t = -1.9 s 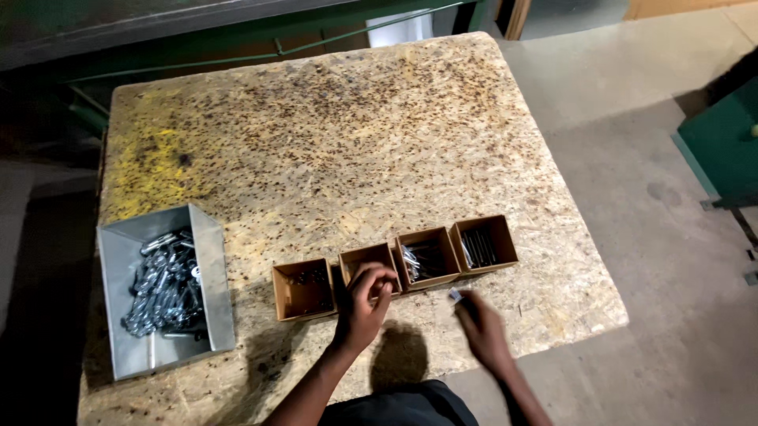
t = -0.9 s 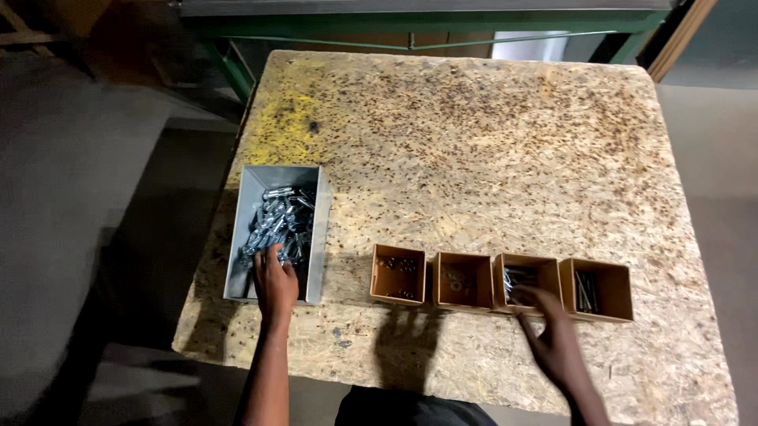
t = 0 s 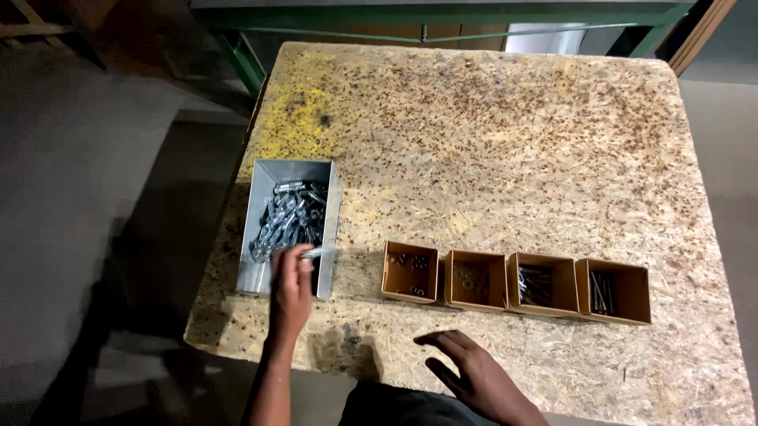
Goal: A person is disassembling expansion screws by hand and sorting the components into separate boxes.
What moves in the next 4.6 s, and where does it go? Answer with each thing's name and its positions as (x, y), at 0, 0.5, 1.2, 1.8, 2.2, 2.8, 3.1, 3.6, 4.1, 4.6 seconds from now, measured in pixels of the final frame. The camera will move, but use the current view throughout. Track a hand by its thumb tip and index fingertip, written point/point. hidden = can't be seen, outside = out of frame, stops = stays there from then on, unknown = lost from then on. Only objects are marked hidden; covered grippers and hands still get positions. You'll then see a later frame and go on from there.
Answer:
expansion screw bolt: (313, 253) (442, 329) (453, 333) (449, 335) (450, 336) (452, 338) (450, 336) (457, 337) (479, 345) (497, 348)
left hand: (303, 260)/(306, 249) (434, 327)/(443, 319) (454, 345)/(436, 339) (444, 339)/(446, 331) (445, 326)/(430, 339) (448, 336)/(457, 332) (445, 320)/(440, 319) (453, 333)/(465, 312) (480, 341)/(489, 327) (496, 356)/(511, 343)
right hand: (426, 362)/(415, 343) (440, 341)/(428, 323) (449, 342)/(450, 350) (446, 343)/(446, 349) (439, 344)/(440, 353) (448, 344)/(436, 334) (449, 342)/(437, 335) (457, 344)/(447, 347) (480, 348)/(467, 355) (495, 353)/(492, 362)

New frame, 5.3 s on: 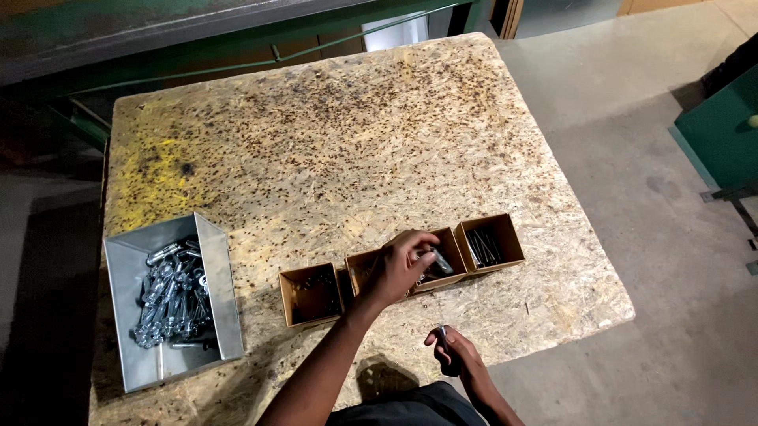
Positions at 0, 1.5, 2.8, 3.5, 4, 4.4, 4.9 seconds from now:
expansion screw bolt: hidden hidden (326, 347) (343, 346) (355, 344) stops
left hand: (434, 258)/(437, 244) (189, 298)/(183, 280) (330, 355)/(327, 340) (347, 351)/(337, 356) (349, 356)/(344, 352) (352, 349)/(347, 348) (344, 339)/(353, 335)
right hand: (445, 332)/(427, 346) (429, 287)/(425, 268) (330, 359)/(322, 355) (351, 360)/(358, 363) (360, 355)/(358, 353) stops

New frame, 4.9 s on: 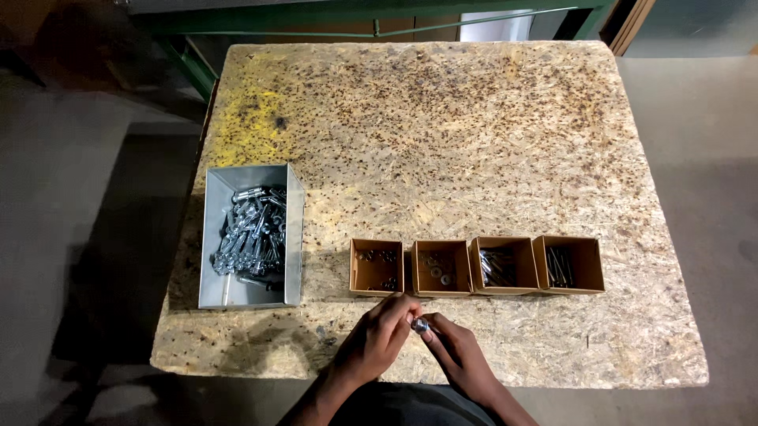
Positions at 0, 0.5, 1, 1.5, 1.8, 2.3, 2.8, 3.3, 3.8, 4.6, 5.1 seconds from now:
expansion screw bolt: (419, 324) (421, 328) (422, 332) (424, 324) (428, 325) (442, 327) (461, 326) (481, 337) (492, 344) (571, 273) hidden
left hand: (410, 317)/(419, 316) (424, 331)/(432, 323) (420, 321)/(408, 328) (395, 279)/(384, 283) (409, 300)/(417, 281) (446, 340)/(451, 324) (466, 313)/(470, 305) (478, 333)/(481, 325) (506, 266)/(510, 252) (457, 319)/(468, 314) (380, 284)/(384, 269)
right hand: (422, 334)/(414, 330) (428, 333)/(419, 330) (418, 337)/(418, 341) (426, 332)/(419, 332) (431, 331)/(422, 327) (447, 333)/(439, 341) (462, 328)/(451, 323) (484, 340)/(474, 346) (497, 347)/(477, 351) (568, 286)/(568, 277) (543, 285)/(544, 263)

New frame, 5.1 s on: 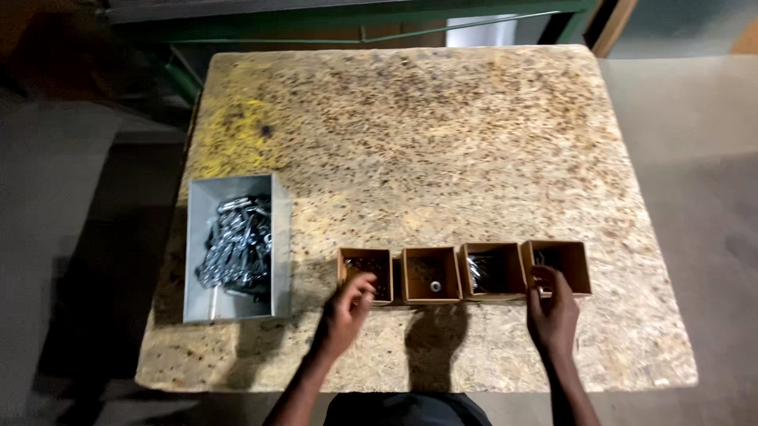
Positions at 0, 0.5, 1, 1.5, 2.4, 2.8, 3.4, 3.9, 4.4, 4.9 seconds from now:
expansion screw bolt: hidden hidden hidden (321, 296) (423, 333) stops
left hand: (370, 295)/(374, 279) (253, 275)/(247, 262) (247, 274)/(246, 269) (316, 298)/(316, 296) (412, 344)/(422, 329) (436, 342)/(421, 335) (427, 349)/(427, 327) (427, 355)/(419, 327) (425, 353)/(419, 321) (417, 345)/(428, 319)
right hand: (533, 290)/(533, 269) (429, 328)/(420, 314) (399, 337)/(392, 331) (391, 333)/(383, 321) (421, 344)/(419, 346) (425, 343)/(429, 351) (428, 345)/(426, 345) (420, 348)/(415, 346) (419, 347)/(413, 339) (422, 345)/(419, 338)

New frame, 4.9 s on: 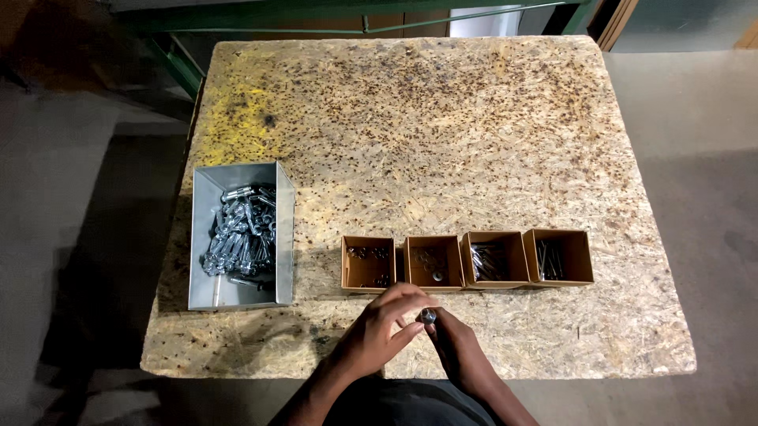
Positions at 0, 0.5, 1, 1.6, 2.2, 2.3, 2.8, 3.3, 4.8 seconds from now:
expansion screw bolt: (428, 316) (425, 317) (426, 321) (452, 327) (471, 330) (482, 332) (503, 332) (532, 295) hidden
left hand: (421, 328)/(432, 302) (415, 308)/(411, 300) (403, 307)/(417, 283) (440, 307)/(449, 290) (470, 339)/(477, 329) (478, 334)/(485, 324) (500, 262)/(501, 249) (435, 282)/(443, 262) (267, 227)/(268, 220)
right hand: (425, 328)/(422, 322) (422, 329)/(425, 333) (424, 330)/(421, 333) (450, 330)/(436, 332) (474, 335)/(465, 323) (480, 336)/(472, 320) (500, 340)/(487, 328) (530, 300)/(519, 297) (444, 315)/(441, 293)

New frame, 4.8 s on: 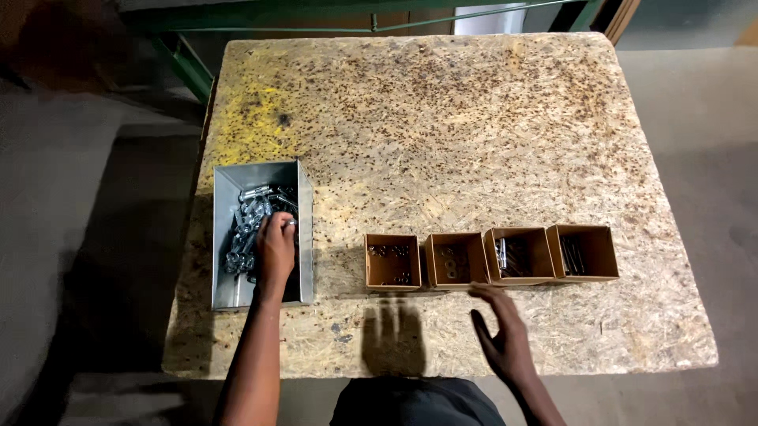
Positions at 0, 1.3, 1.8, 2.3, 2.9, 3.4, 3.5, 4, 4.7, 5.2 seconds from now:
expansion screw bolt: (288, 222) hidden (470, 324) (476, 324) hidden hidden hidden hidden hidden (460, 318)
left hand: (289, 227)/(290, 219) (458, 330)/(443, 328) (478, 339)/(462, 321) (485, 345)/(478, 311) (467, 331)/(485, 317) (456, 315)/(446, 326) (453, 312)/(437, 329) (457, 326)/(472, 326) (464, 316)/(450, 320) (431, 285)/(418, 299)
right hand: (473, 313)/(470, 291) (450, 337)/(444, 337) (472, 333)/(460, 336) (476, 331)/(461, 325) (475, 331)/(456, 321) (455, 332)/(454, 336) (451, 333)/(452, 333) (461, 328)/(450, 326) stops

